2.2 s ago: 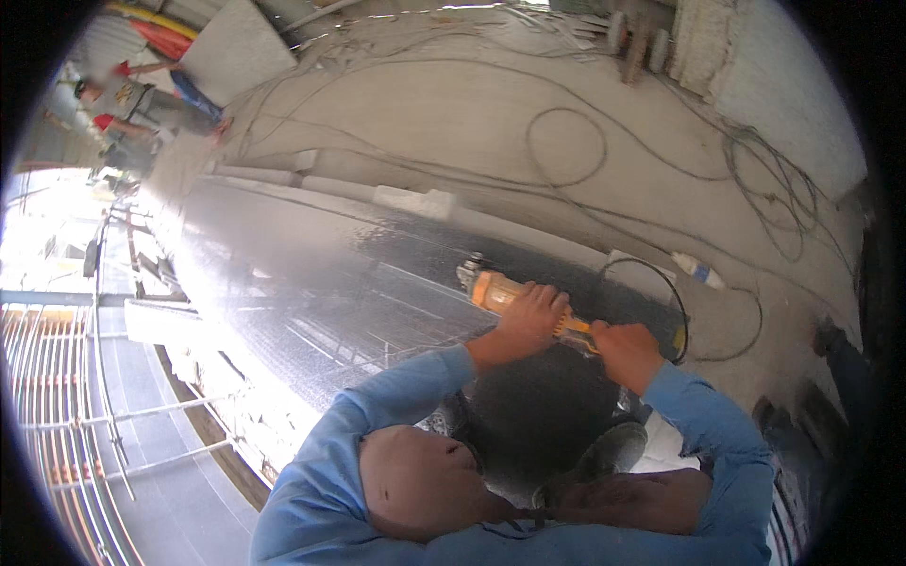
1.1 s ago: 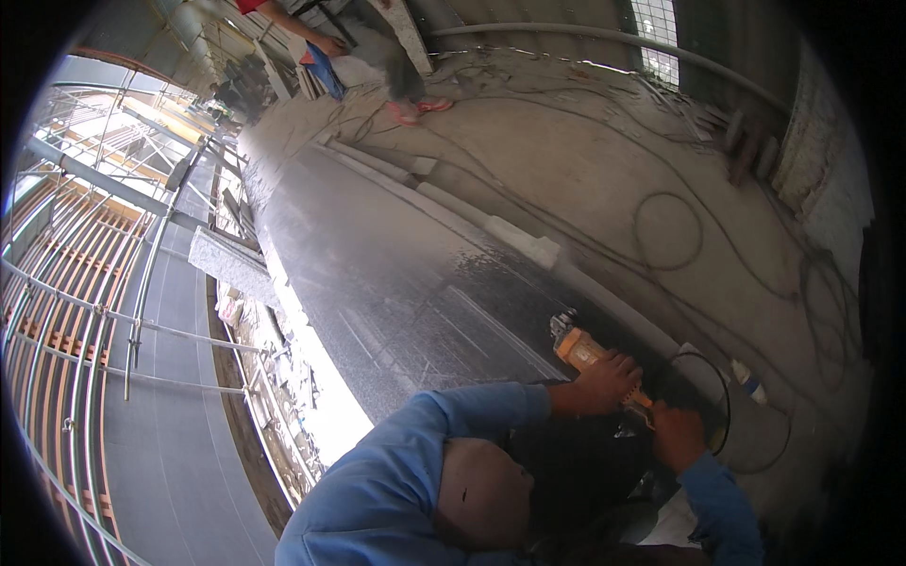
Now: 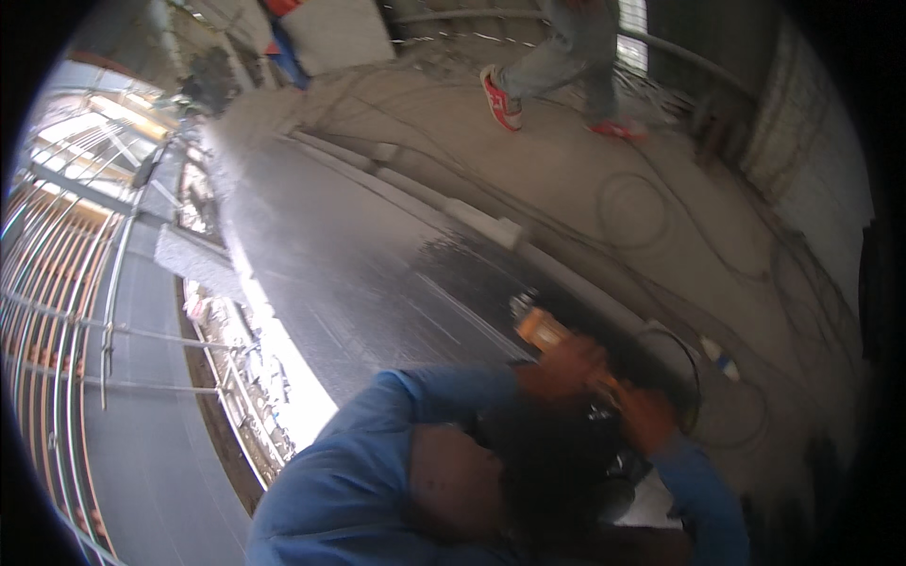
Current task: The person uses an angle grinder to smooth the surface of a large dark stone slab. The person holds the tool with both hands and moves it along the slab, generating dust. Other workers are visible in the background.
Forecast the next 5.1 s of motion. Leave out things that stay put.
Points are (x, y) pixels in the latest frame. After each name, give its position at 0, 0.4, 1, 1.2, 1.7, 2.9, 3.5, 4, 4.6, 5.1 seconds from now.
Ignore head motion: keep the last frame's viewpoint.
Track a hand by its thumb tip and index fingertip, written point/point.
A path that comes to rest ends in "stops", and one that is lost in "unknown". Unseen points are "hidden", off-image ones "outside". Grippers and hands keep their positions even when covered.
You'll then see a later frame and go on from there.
orange angle grinder: (559, 347) (552, 335) (566, 350) (569, 349) (607, 328) (573, 322) (579, 334) (568, 324) (581, 340) (565, 326)
left hand: (583, 384)/(602, 358) (564, 371)/(586, 339) (581, 388)/(606, 356) (582, 387)/(606, 356) (627, 382)/(650, 352) (582, 362)/(609, 333) (589, 378)/(618, 347) (575, 362)/(603, 334) (592, 383)/(620, 353) (571, 363)/(598, 338)
right hand: (623, 406)/(626, 395) (611, 391)/(612, 381) (627, 411)/(630, 401) (629, 410)/(632, 400) (670, 410)/(671, 394) (628, 393)/(631, 381) (637, 415)/(641, 395) (623, 392)/(624, 383) (636, 413)/(640, 404) (615, 390)/(618, 384)

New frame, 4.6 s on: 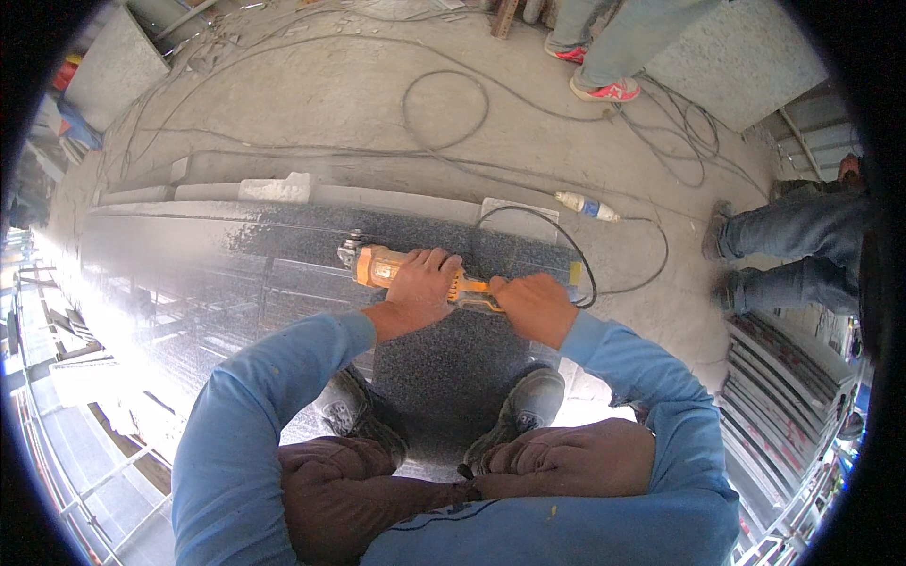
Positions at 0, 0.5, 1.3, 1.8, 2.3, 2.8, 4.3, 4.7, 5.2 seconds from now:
orange angle grinder: (411, 275) (391, 270) (406, 268) (401, 267) (414, 275) (404, 274) (426, 281) (405, 275) (430, 282)
left hand: (450, 302)/(457, 261) (422, 296)/(430, 259) (444, 295)/(449, 255) (437, 290)/(441, 253) (450, 302)/(457, 262) (436, 297)/(445, 258) (463, 309)/(471, 267) (439, 299)/(447, 261) (467, 312)/(475, 269)
right hand: (507, 304)/(507, 294) (475, 295)/(476, 287) (499, 297)/(490, 282) (487, 292)/(483, 282) (514, 307)/(506, 291) (496, 299)/(490, 286) (525, 310)/(519, 299) (496, 300)/(493, 290) (527, 311)/(525, 301)

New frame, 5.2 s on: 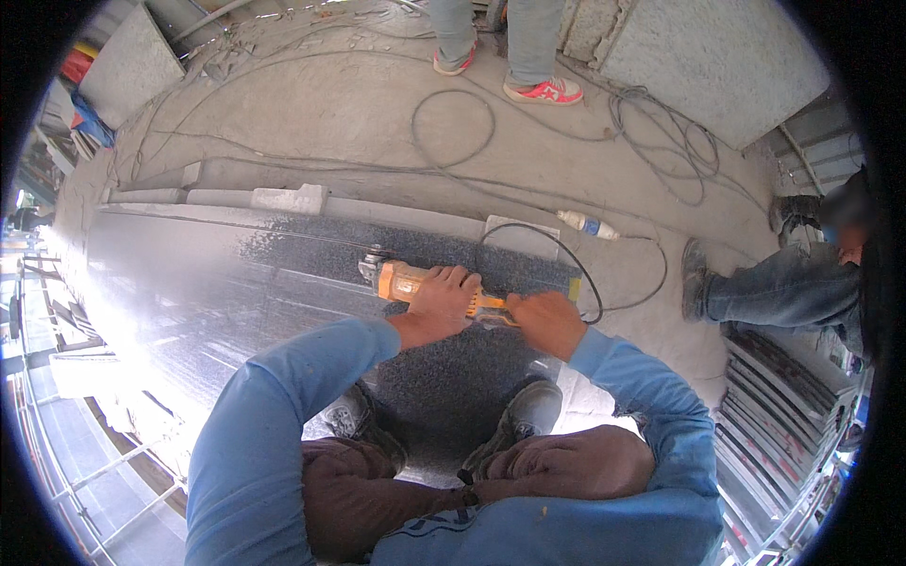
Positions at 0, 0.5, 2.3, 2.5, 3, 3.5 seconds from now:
orange angle grinder: (432, 290) (409, 283) (420, 291) (411, 283) (436, 292) (413, 283)
left hand: (467, 320)/(475, 279) (441, 311)/(451, 273) (454, 316)/(462, 281) (442, 311)/(451, 274) (470, 319)/(480, 280) (447, 310)/(453, 273)
right hand: (524, 320)/(521, 310) (501, 314)/(491, 297) (511, 320)/(506, 308) (495, 308)/(493, 300) (532, 325)/(526, 311) (499, 311)/(495, 302)

